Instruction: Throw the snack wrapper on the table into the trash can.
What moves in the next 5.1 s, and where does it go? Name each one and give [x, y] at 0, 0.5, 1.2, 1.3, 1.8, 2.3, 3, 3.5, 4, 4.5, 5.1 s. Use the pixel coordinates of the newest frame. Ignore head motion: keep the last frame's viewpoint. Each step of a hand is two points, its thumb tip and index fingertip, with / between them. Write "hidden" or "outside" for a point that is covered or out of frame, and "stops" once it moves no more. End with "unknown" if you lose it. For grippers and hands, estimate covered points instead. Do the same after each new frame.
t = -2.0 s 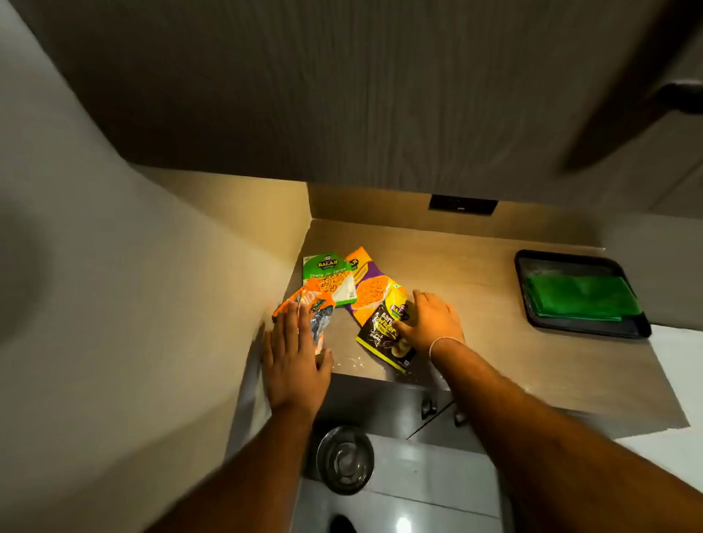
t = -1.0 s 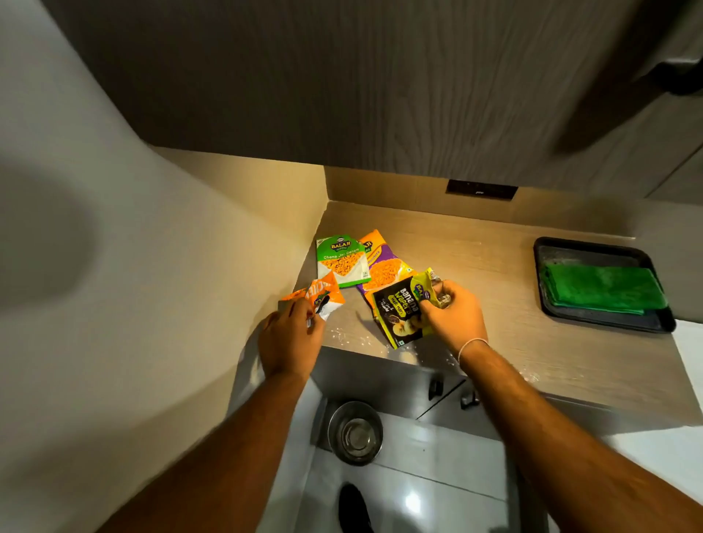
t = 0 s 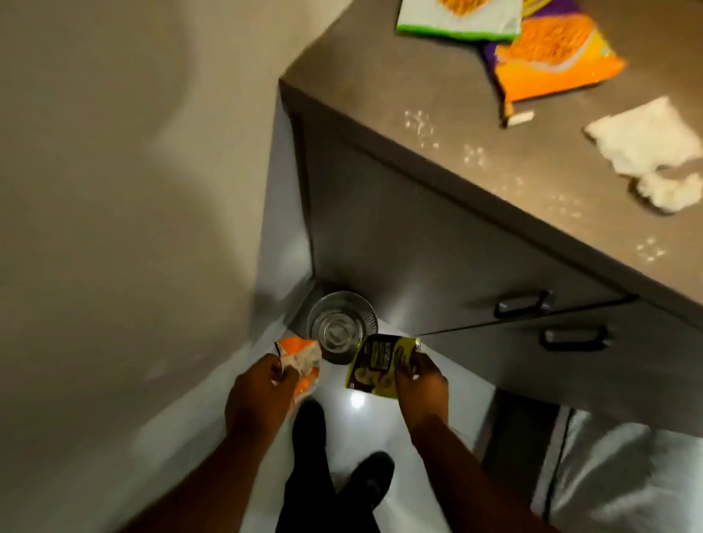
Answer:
orange and white snack wrapper: [300, 363] [317, 326] [333, 322] [333, 322] [333, 322] [333, 322] [333, 322] [333, 322] [333, 322] [333, 322] hidden
black and yellow banana chips wrapper: [381, 365] [346, 329] [375, 312] hidden hidden hidden hidden hidden hidden hidden hidden
green and white snack wrapper: [461, 13] [461, 13] [461, 13] [461, 13] [461, 13] [459, 7] [371, 60] [276, 285] [319, 362] hidden hidden
orange and purple snack wrapper: [549, 46] [549, 46] [549, 46] [549, 46] [549, 46] [528, 43] outside [354, 281] [355, 346] [351, 333] [360, 340]
left hand: [291, 367]/[287, 376] [316, 325]/[310, 333] [333, 285]/[336, 294] [354, 261]/[355, 261] outside outside [350, 48]/[356, 40] [290, 272]/[299, 293] [306, 346]/[328, 357] [319, 351]/[304, 340] [353, 360]/[324, 319]
right hand: [403, 367]/[404, 356] [348, 344]/[356, 336] [350, 367]/[353, 347] [345, 324]/[359, 302] outside [574, 39]/[580, 38] outside [404, 298]/[401, 293] [375, 358]/[383, 350] [355, 348]/[366, 337] [380, 328]/[374, 322]

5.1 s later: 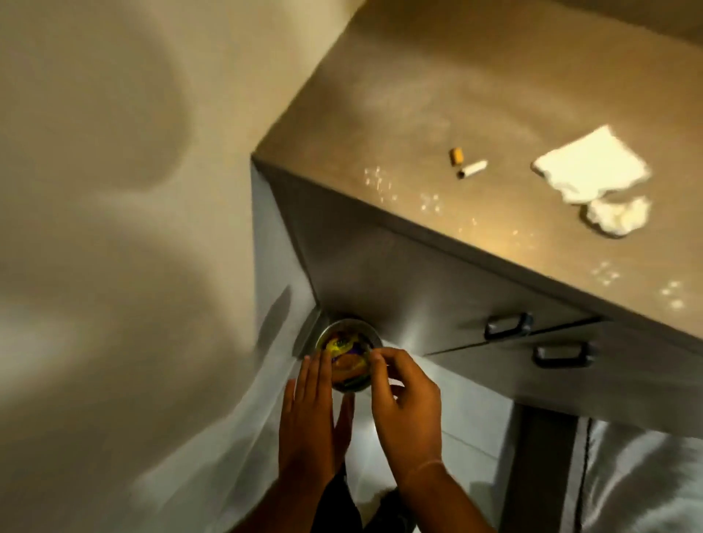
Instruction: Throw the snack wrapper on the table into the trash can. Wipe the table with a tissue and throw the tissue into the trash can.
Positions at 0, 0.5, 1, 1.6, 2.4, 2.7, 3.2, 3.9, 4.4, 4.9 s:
flat white tissue: [591, 165] [591, 165] [591, 165] [551, 182] [444, 183] [451, 184] [448, 203] [362, 357] [357, 349] [359, 350]
crumpled white tissue ball: [618, 215] [618, 215] [633, 193] hidden hidden hidden hidden hidden hidden hidden
left hand: [351, 393]/[323, 354] [414, 325]/[375, 242] [398, 264]/[366, 186] [404, 218]/[372, 156] [426, 184]/[392, 121] [429, 181]/[398, 128] [402, 245]/[374, 183] [296, 398]/[281, 349] [328, 380]/[312, 351] [336, 375]/[320, 346]
right hand: [371, 362]/[365, 357] [637, 158]/[652, 131] [616, 196]/[610, 184] [570, 196]/[563, 174] [454, 207]/[466, 161] [455, 198]/[467, 172] [452, 193]/[453, 191] [356, 356]/[362, 348] [360, 348]/[361, 343] [354, 348]/[360, 344]

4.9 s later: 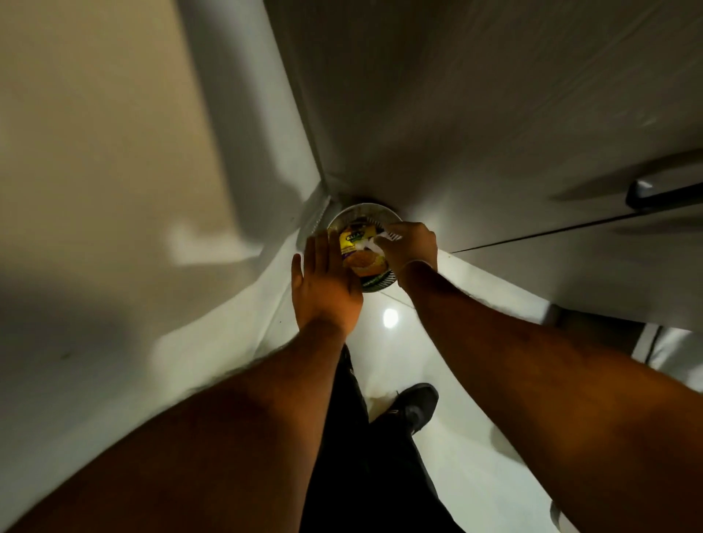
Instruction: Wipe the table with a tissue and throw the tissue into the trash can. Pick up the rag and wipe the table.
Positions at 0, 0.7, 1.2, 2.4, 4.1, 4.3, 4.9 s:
left hand: [351, 270]/[329, 232] [405, 286]/[382, 228] outside/[656, 134] unknown
right hand: [374, 238]/[382, 233] [448, 288]/[473, 246] outside unknown

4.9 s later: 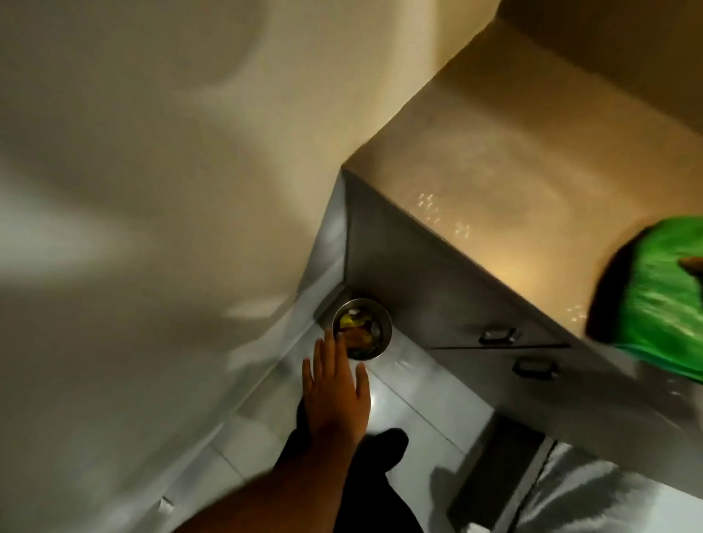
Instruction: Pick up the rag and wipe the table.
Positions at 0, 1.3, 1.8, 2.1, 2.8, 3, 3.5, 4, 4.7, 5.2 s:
green and white snack wrapper: hidden hidden hidden hidden hidden [410, 435] [440, 431] [452, 435] [442, 429] [425, 405]
orange and purple snack wrapper: [355, 330] hidden hidden hidden [398, 390] [428, 393] [456, 380] [468, 391] [464, 394] [442, 361]
flat white tissue: [373, 329] hidden hidden hidden [429, 410] [459, 414] [479, 409] [478, 416] [478, 426] hidden
green rag: hidden hidden hidden hidden outside outside outside [693, 373] outside [552, 326]
round metal trash can: [361, 329] hidden hidden hidden [395, 384] [423, 398] [452, 382] [474, 389] [473, 386] [445, 359]

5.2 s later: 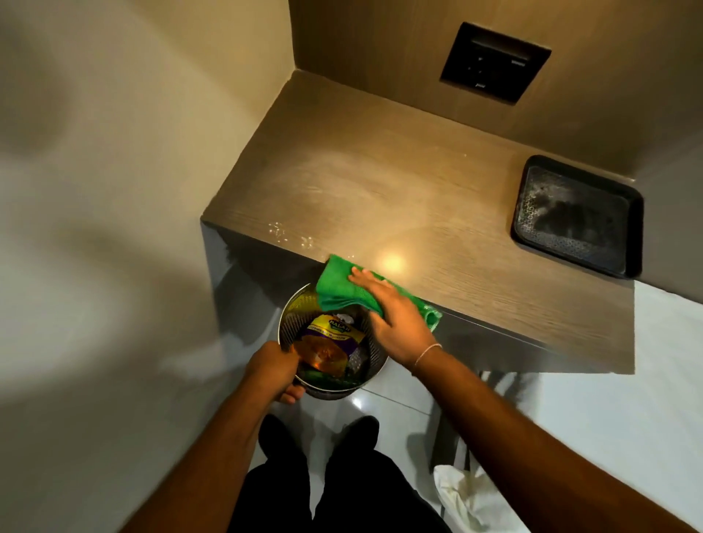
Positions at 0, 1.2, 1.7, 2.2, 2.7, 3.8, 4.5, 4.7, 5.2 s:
green and white snack wrapper: [325, 380] [283, 364] [272, 360] [260, 356] [261, 354] [262, 353] [288, 374] [299, 379] [306, 376]
orange and purple snack wrapper: [330, 343] [288, 332] [281, 329] [262, 323] [264, 322] [261, 319] [293, 339] [302, 343] [310, 341]
flat white tissue: hidden [319, 344] [313, 338] [295, 331] [298, 328] [296, 324] hidden hidden hidden
green rag: [368, 292] [335, 190] [316, 224] [381, 165] [271, 210] [291, 219] [446, 189] [375, 240] [413, 277]
round metal trash can: [332, 341] [293, 322] [282, 320] [268, 314] [263, 314] [264, 312] [295, 333] [306, 339] [311, 338]
left hand: [290, 359]/[297, 374] [248, 355]/[258, 363] [241, 345]/[249, 361] [227, 346]/[239, 358] [222, 344]/[235, 359] [228, 346]/[241, 362] [261, 366]/[268, 388] [270, 362]/[279, 390] [283, 360]/[291, 387]
right hand: [367, 309]/[350, 277] [340, 198]/[334, 186] [319, 216]/[311, 222] [363, 167]/[378, 145] [262, 226]/[244, 193] [282, 233]/[265, 206] [432, 191]/[442, 169] [363, 252]/[359, 218] [415, 255]/[409, 253]

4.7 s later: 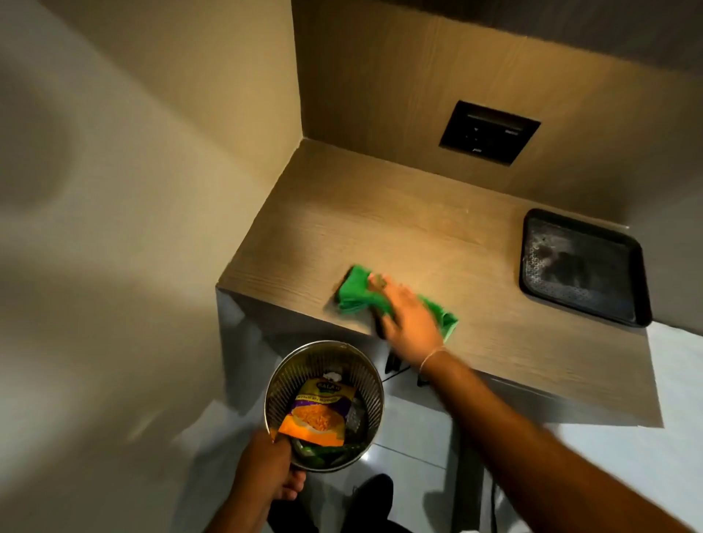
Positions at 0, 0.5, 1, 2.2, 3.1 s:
green and white snack wrapper: [319, 452] [327, 450] [337, 458] [354, 468] [404, 491]
orange and purple snack wrapper: [320, 411] [328, 409] [339, 417] [351, 425] [405, 443]
green rag: [390, 301] [433, 341] [527, 307] [517, 302] [583, 271]
round metal trash can: [324, 406] [330, 406] [340, 413] [359, 419] [416, 444]
left hand: [287, 434]/[298, 466] [301, 432]/[311, 463] [312, 437]/[322, 467] [319, 442]/[331, 475] [373, 446]/[380, 491]
right hand: [379, 313]/[372, 279] [434, 319]/[427, 315] [518, 298]/[523, 283] [516, 287]/[510, 277] [571, 292]/[546, 259]

